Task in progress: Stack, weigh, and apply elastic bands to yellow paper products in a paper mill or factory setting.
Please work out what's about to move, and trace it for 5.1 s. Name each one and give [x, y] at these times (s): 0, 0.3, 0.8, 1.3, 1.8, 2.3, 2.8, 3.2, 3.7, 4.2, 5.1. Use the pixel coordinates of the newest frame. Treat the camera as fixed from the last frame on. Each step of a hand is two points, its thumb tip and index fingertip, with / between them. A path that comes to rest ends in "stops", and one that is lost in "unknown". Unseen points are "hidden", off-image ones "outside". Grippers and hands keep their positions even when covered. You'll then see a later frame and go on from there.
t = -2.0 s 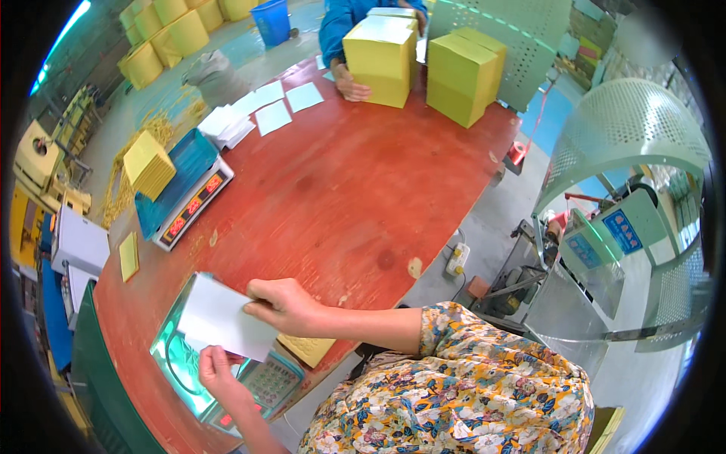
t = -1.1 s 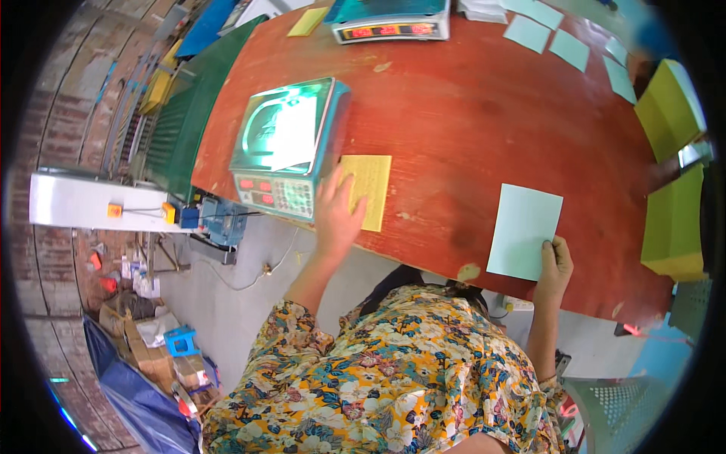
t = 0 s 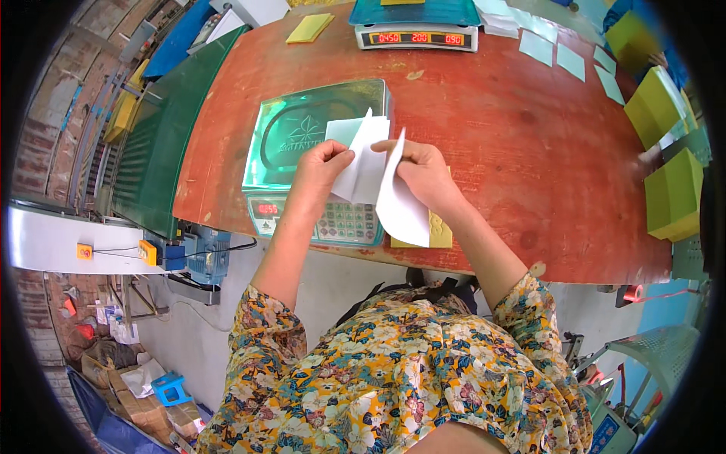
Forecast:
white paper sheet: [399, 202] [390, 204] [392, 215] [417, 198] [479, 216] [606, 249] [613, 232] [613, 235] [642, 244] [633, 235] [563, 358]
white paper sheet: [356, 155] [349, 149] [357, 156] [355, 161] [451, 158] [625, 204] [693, 174] [685, 173] [686, 170] [675, 193] [603, 202]
thick stack of yellow paper: [673, 201] [673, 201] [673, 201] [673, 201] [673, 201] [673, 201] [673, 201] [673, 201] [673, 201] [659, 203] [600, 287]
left hand: [353, 152]/[353, 158] [352, 144]/[352, 157] [357, 146]/[353, 161] [340, 155]/[338, 166] [412, 155]/[407, 169] [618, 182]/[614, 186] [692, 158]/[689, 141] [683, 158]/[679, 130] unknown
right hand: [396, 168]/[376, 152] [386, 170]/[367, 152] [388, 181]/[365, 161] [412, 170]/[397, 159] [480, 211]/[465, 195] [614, 259]/[616, 242] [621, 246]/[621, 245] [620, 248]/[621, 246] [650, 249]/[650, 246] [640, 250]/[642, 244] [570, 359]/[577, 353]

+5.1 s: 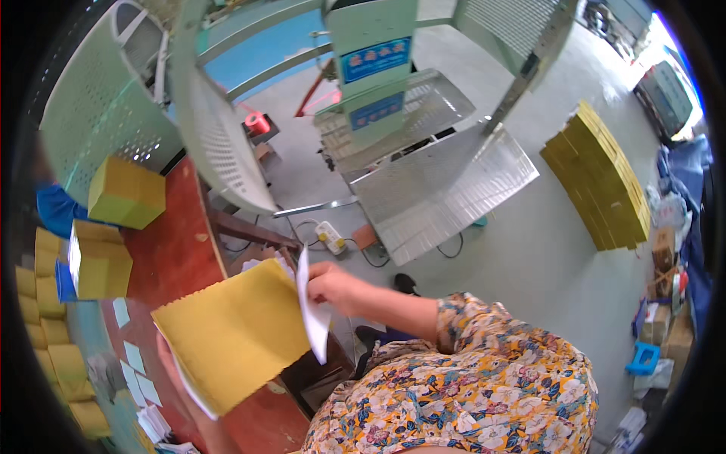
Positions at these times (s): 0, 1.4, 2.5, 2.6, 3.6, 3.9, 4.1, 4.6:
white paper sheet: [312, 306] [521, 165] [512, 179] [514, 176] [510, 167] hidden hidden hidden
white paper sheet: [193, 392] hidden [410, 196] [412, 194] hidden hidden hidden hidden
thick stack of yellow paper: [234, 335] [472, 191] [472, 193] [474, 190] [476, 189] [476, 191] [478, 193] [469, 195]
right hand: [308, 295]/[297, 292] [511, 160]/[514, 167] [506, 167]/[497, 164] [512, 163]/[499, 163] [519, 173]/[516, 172] [520, 171]/[514, 172] [521, 174]/[514, 173] [507, 179]/[501, 175]

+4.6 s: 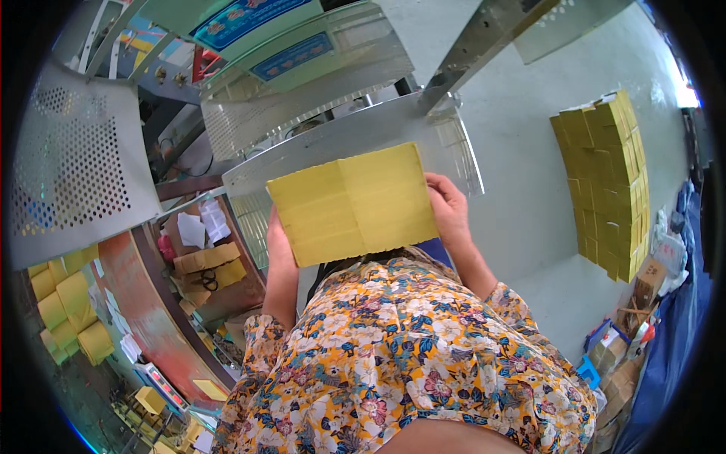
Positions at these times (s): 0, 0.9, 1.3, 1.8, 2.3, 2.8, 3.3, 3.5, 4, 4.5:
thick stack of yellow paper: [354, 204] [330, 113] [332, 110] [347, 120] [357, 117] [363, 115] [365, 118] stops
left hand: [279, 203]/[295, 195] [254, 114]/[280, 108] [256, 108]/[282, 105] [329, 182]/[315, 161] [336, 171]/[316, 149] [340, 166]/[300, 134] [338, 169]/[301, 136] [335, 171]/[295, 140] [333, 170]/[301, 141] [341, 165]/[315, 138]
right hand: [426, 190]/[421, 180] [392, 92]/[387, 89] [390, 90]/[383, 88] [422, 119]/[416, 103] [412, 144]/[417, 86] [322, 120]/[319, 68] [268, 120]/[251, 67] [269, 123]/[253, 76] [265, 151]/[248, 119] [309, 120]/[287, 85]

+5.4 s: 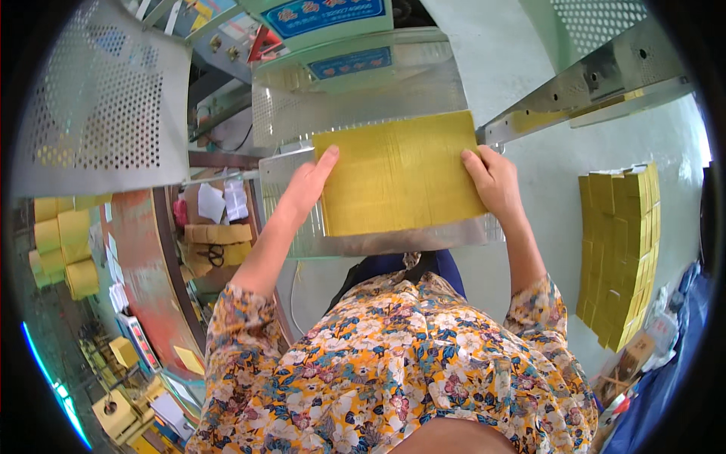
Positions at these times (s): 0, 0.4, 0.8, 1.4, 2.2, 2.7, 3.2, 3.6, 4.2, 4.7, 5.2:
thick stack of yellow paper: [399, 174] [400, 186] [397, 181] [384, 177] [408, 126] [408, 128] [410, 118] [404, 120] [391, 188] [374, 182] [500, 288]
left hand: [334, 154]/[338, 170] [322, 163]/[344, 178] [316, 164]/[332, 166] [305, 172]/[328, 159] [342, 121]/[354, 111] [344, 130]/[360, 122] [352, 121]/[369, 113] [338, 109]/[354, 103] [331, 192]/[336, 190] [319, 178]/[338, 174] [481, 246]/[485, 246]
right hand: [463, 158]/[472, 159] [470, 163]/[467, 162] [474, 159]/[464, 164] [451, 160]/[438, 149] [477, 117]/[467, 102] [469, 123]/[464, 101] [453, 113]/[456, 107] [459, 115]/[459, 77] [451, 185]/[447, 175] [435, 169]/[428, 161] [533, 305]/[531, 291]

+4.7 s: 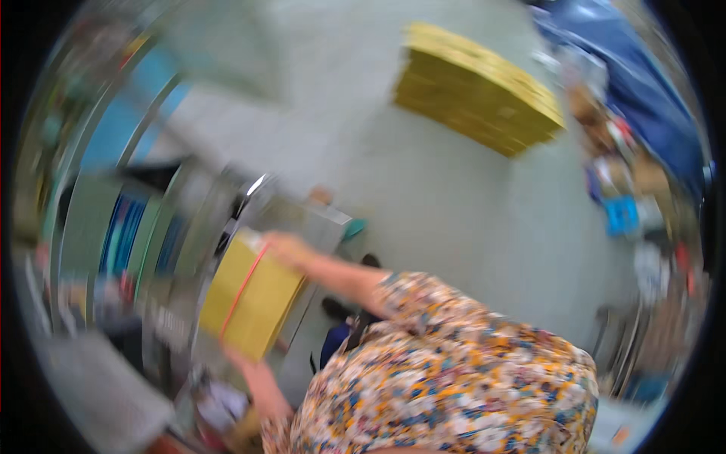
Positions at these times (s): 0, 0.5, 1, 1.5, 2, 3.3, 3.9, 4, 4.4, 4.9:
thick stack of yellow paper: [251, 294] [394, 245] [478, 168] [463, 91] [454, 45] [434, 32] stops
left hand: [225, 327]/[234, 313] [338, 247]/[348, 241] [449, 142]/[455, 148] [443, 66]/[439, 72] [441, 27]/[433, 34] [426, 19]/[416, 27] [431, 20]/[423, 27] [433, 18]/[422, 25] [432, 17]/[422, 24] [425, 24]/[409, 21]
right hand: [264, 245]/[260, 244] [441, 216]/[429, 212] [514, 170]/[502, 165] [496, 98]/[485, 95] [475, 47]/[471, 49] [451, 30]/[455, 38] [456, 33]/[459, 39] stops

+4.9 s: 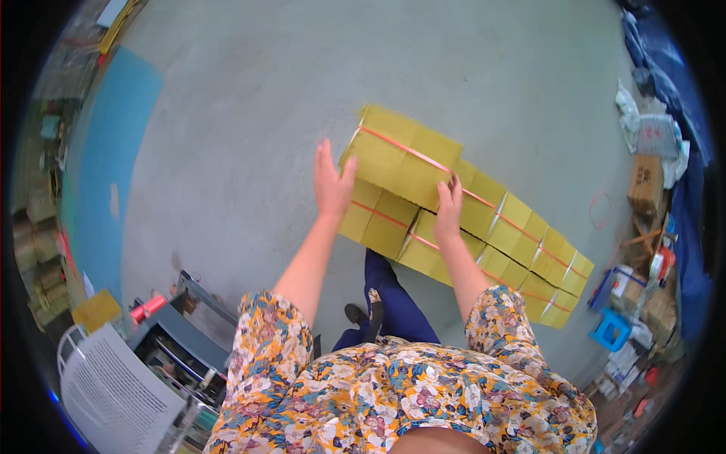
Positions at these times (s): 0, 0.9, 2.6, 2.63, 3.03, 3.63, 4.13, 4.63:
left hand: [358, 166]/[328, 146] [313, 430]/[308, 426] outside stops
right hand: [442, 185]/[453, 176] [315, 385]/[312, 377] outside outside outside stops

